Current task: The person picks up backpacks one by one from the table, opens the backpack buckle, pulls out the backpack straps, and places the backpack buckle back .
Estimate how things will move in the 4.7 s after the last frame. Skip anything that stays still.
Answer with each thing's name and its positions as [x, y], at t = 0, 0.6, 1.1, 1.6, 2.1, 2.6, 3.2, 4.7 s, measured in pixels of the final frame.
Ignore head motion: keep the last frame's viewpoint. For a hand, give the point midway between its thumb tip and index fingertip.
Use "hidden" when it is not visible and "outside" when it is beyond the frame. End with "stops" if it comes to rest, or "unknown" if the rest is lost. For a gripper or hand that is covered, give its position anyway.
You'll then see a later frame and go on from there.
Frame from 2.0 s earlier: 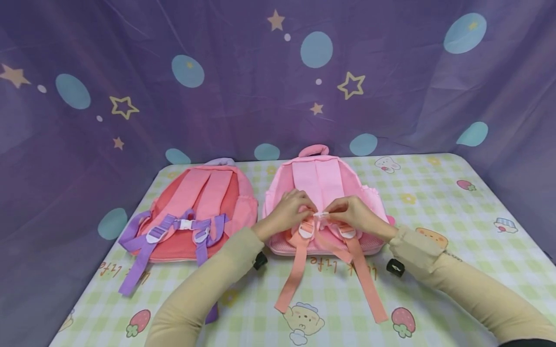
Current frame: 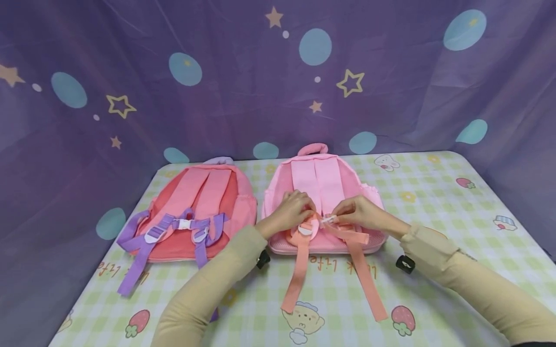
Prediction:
left hand: [308, 212] [316, 219] [314, 218] [311, 213] [310, 212] [312, 218] [316, 224] [306, 209]

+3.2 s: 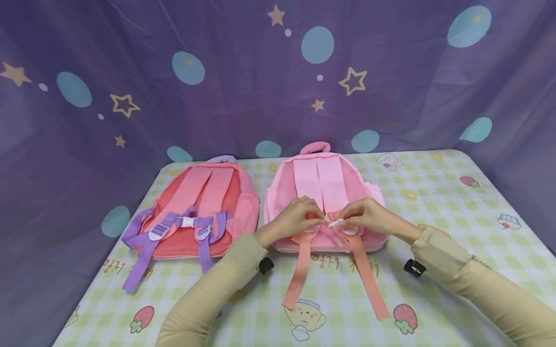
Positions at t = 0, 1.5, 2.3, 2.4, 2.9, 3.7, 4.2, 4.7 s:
left hand: [318, 223] [308, 208] [307, 209] [306, 210] [302, 215] [280, 231] [279, 237] [283, 239]
right hand: [333, 222] [333, 225] [333, 227] [332, 226] [332, 228] [356, 227] [360, 231] [364, 232]

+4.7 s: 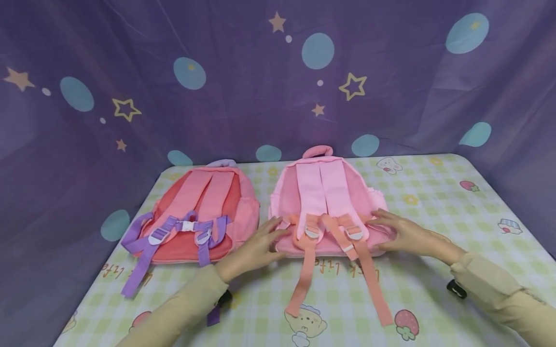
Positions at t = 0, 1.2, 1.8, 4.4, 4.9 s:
light pink backpack with peach straps: [326, 201] [371, 201] [390, 201] [442, 199] [444, 199]
left hand: [284, 243] [332, 241] [351, 240] [396, 239] [366, 242]
right hand: [365, 236] [416, 235] [438, 236] unknown

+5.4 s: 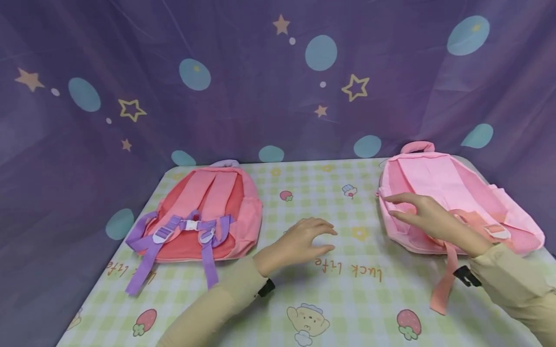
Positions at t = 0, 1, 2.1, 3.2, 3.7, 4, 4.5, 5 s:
coral backpack with purple straps: [205, 213] [205, 213] [205, 213] [205, 213] [205, 214] [206, 213] [213, 213] [226, 212]
left hand: [329, 241] [248, 240] [181, 240] [157, 241] [157, 242] [158, 244] [166, 244] [180, 244]
right hand: [381, 207] [306, 218] [253, 225] [230, 228] [230, 234] [231, 236] [239, 237] [254, 236]

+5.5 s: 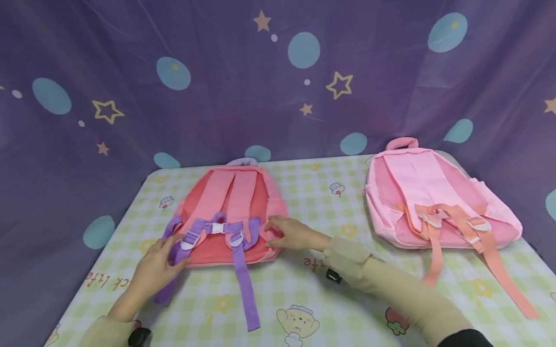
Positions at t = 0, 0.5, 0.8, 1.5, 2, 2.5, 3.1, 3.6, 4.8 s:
coral backpack with purple straps: [228, 214] [247, 212] [256, 212] [273, 210] [287, 209] [293, 209] stops
left hand: [182, 248] [204, 247] [214, 246] [237, 246] [252, 245] [260, 246] [259, 245] [260, 235] [280, 223]
right hand: [260, 238] [282, 237] [293, 236] [316, 233] [331, 232] [338, 231] [338, 231] [330, 218] [295, 220]

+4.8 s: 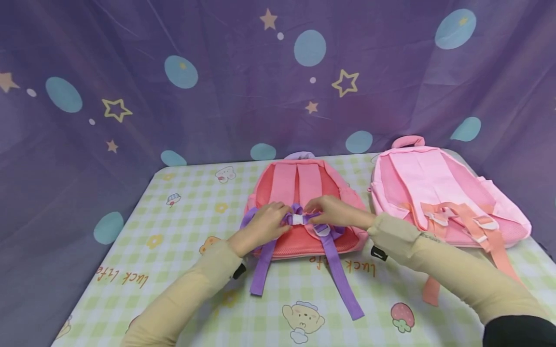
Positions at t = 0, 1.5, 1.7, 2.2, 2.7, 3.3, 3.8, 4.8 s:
left hand: [286, 220] [285, 215] [285, 214] [286, 215] [285, 215] [281, 213] stops
right hand: [300, 218] [292, 218] [291, 216] [292, 216] [297, 218] [298, 222] [297, 223] [291, 208]

